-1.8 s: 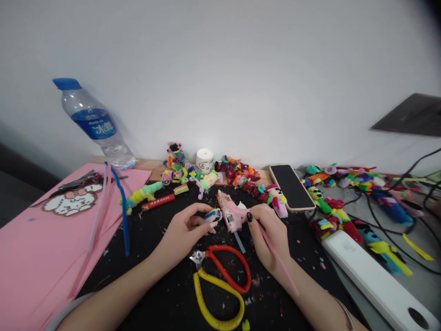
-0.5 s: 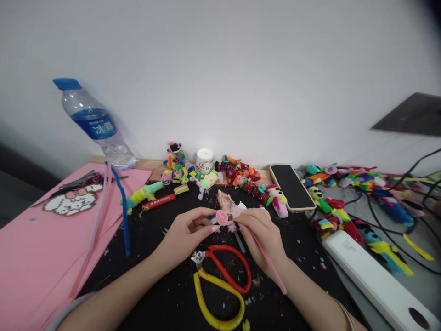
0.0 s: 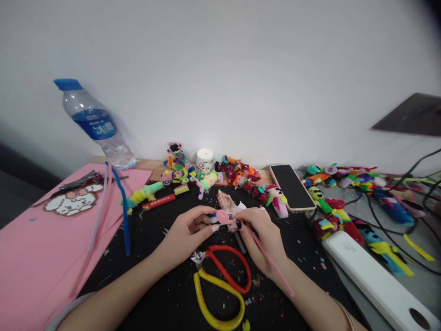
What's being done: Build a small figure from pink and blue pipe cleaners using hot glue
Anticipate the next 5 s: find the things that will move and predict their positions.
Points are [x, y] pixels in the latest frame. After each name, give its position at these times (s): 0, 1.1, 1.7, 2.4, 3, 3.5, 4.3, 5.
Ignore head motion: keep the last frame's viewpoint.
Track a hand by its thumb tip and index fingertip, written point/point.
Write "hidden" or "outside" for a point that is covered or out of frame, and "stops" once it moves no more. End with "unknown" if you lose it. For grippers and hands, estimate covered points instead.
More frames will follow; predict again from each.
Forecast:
pink pipe cleaner with coiled end: [266, 253] [264, 263] [265, 263] [263, 265] [264, 264] [265, 265] [261, 266] [256, 258]
right hand: [244, 224]/[235, 221] [241, 232]/[223, 219] [239, 232]/[221, 219] [241, 235]/[221, 219] [238, 234]/[219, 221] [237, 237]/[221, 223] [233, 240]/[219, 220] [234, 239]/[223, 217]

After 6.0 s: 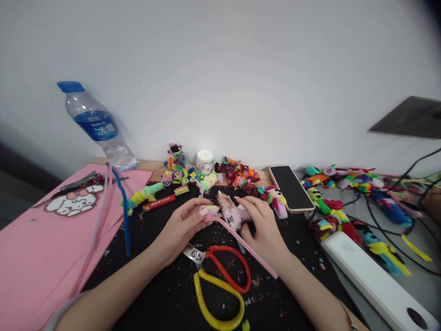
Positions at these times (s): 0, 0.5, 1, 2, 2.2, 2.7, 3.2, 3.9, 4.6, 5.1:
small multicolored pipe cleaner figure: [212, 210] [209, 208] [206, 209] [209, 215] [209, 215] [211, 218] stops
pink pipe cleaner with coiled end: [245, 244] [225, 250] [219, 259] [217, 272] [217, 272] [213, 272] [210, 272] [205, 272] [195, 265] [189, 255]
pale pink hot glue gun: [233, 213] [232, 214] [247, 220] [246, 225] [247, 224] [249, 222] stops
left hand: [207, 209]/[210, 203] [201, 206]/[207, 200] [200, 205]/[206, 202] [205, 210]/[212, 207] stops
right hand: [247, 223]/[236, 200] [245, 223]/[237, 206] [239, 225]/[243, 224] [236, 231]/[245, 233] [237, 230]/[245, 232] [239, 227]/[250, 232] [240, 226]/[252, 231] stops

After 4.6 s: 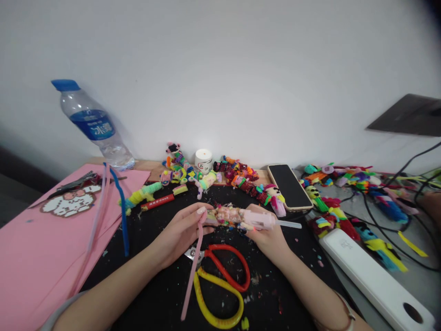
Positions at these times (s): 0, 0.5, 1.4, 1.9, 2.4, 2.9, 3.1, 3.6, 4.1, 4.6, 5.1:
small multicolored pipe cleaner figure: [211, 220] [210, 219] [211, 222] [210, 223] [211, 227] [208, 217] [205, 212] [208, 211] [215, 218] [220, 229] [222, 243]
pink pipe cleaner with coiled end: [194, 264] [188, 254] [178, 251] [177, 252] [177, 252] [177, 249] [181, 252] [214, 258] [242, 272] [256, 265] [266, 255]
pale pink hot glue gun: [247, 218] [247, 218] [247, 218] [247, 218] [247, 218] [250, 209] [240, 204] [227, 209] [233, 210] stops
left hand: [206, 210]/[213, 208] [206, 210]/[214, 208] [207, 210]/[214, 207] [208, 209]/[216, 209] [209, 213]/[217, 207] [203, 205]/[213, 205] [200, 203]/[209, 202] [204, 207]/[208, 201] [216, 218]/[214, 208] [220, 230]/[219, 213] [221, 255]/[224, 224]
right hand: [241, 225]/[253, 228] [241, 226]/[253, 229] [241, 227]/[254, 229] [242, 228]/[254, 230] [242, 228]/[253, 229] [244, 215]/[242, 211] [242, 215]/[240, 202] [228, 234]/[227, 217] [226, 241]/[222, 242] [234, 242]/[230, 248] [234, 248]/[232, 255]

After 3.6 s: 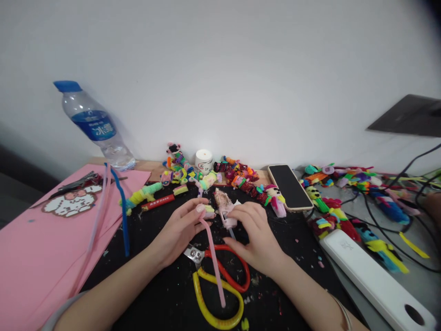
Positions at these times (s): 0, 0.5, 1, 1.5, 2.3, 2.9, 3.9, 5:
small multicolored pipe cleaner figure: [208, 211] [215, 219] [220, 230] [222, 243] [222, 263] [220, 272] [222, 235] [223, 249]
pink pipe cleaner with coiled end: [214, 258] [242, 272] [256, 266] [266, 255] [236, 242] [218, 243] [245, 228] [236, 232]
left hand: [204, 207]/[209, 201] [216, 218]/[214, 208] [220, 230]/[219, 214] [221, 256]/[224, 224] [225, 284]/[231, 238] [224, 291]/[232, 236] [221, 232]/[220, 208] [225, 270]/[225, 220]
right hand: [228, 234]/[227, 218] [226, 241]/[222, 243] [234, 242]/[230, 249] [234, 248]/[232, 256] [229, 252]/[228, 261] [218, 256]/[222, 264] [235, 235]/[232, 243] [232, 243]/[231, 253]

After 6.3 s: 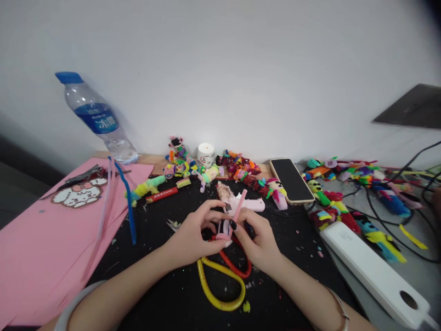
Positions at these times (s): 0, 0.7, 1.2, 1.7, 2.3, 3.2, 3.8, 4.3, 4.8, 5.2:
small multicolored pipe cleaner figure: [224, 227] [220, 220] [219, 219] [219, 218] [219, 219] stops
pink pipe cleaner with coiled end: [237, 212] [237, 216] [238, 215] [238, 215] [236, 219] [235, 221] [231, 225] stops
left hand: [228, 242]/[226, 209] [223, 231]/[222, 203] [223, 230]/[222, 205] [223, 229]/[221, 203] [222, 229]/[223, 205] stops
right hand: [235, 225]/[235, 232] [235, 223]/[232, 229] [236, 222]/[232, 228] [235, 223]/[232, 228] [234, 224]/[232, 230] [232, 227]/[230, 233] [231, 228]/[229, 236] stops

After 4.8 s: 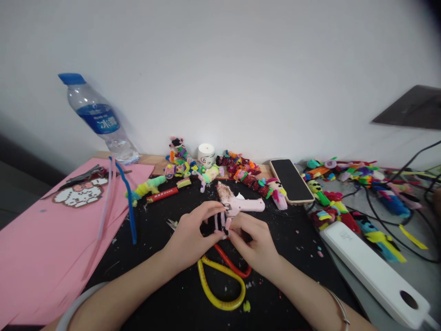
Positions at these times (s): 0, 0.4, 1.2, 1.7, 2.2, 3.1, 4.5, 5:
pink pipe cleaner with coiled end: [228, 223] [229, 223] [230, 223] [230, 223] [232, 223] [234, 222] [238, 218] [240, 216]
left hand: [220, 231]/[224, 209] [220, 230]/[224, 209] [221, 229]/[224, 208] [223, 228]/[225, 208] [221, 229]/[224, 207] [221, 228]/[223, 207] [223, 229]/[218, 215] [224, 229]/[221, 217]
right hand: [230, 228]/[231, 239] [231, 228]/[230, 237] [230, 228]/[229, 235] [231, 228]/[228, 233] [231, 226]/[228, 232] [232, 228]/[228, 231] [233, 225]/[230, 229] [235, 223]/[230, 223]

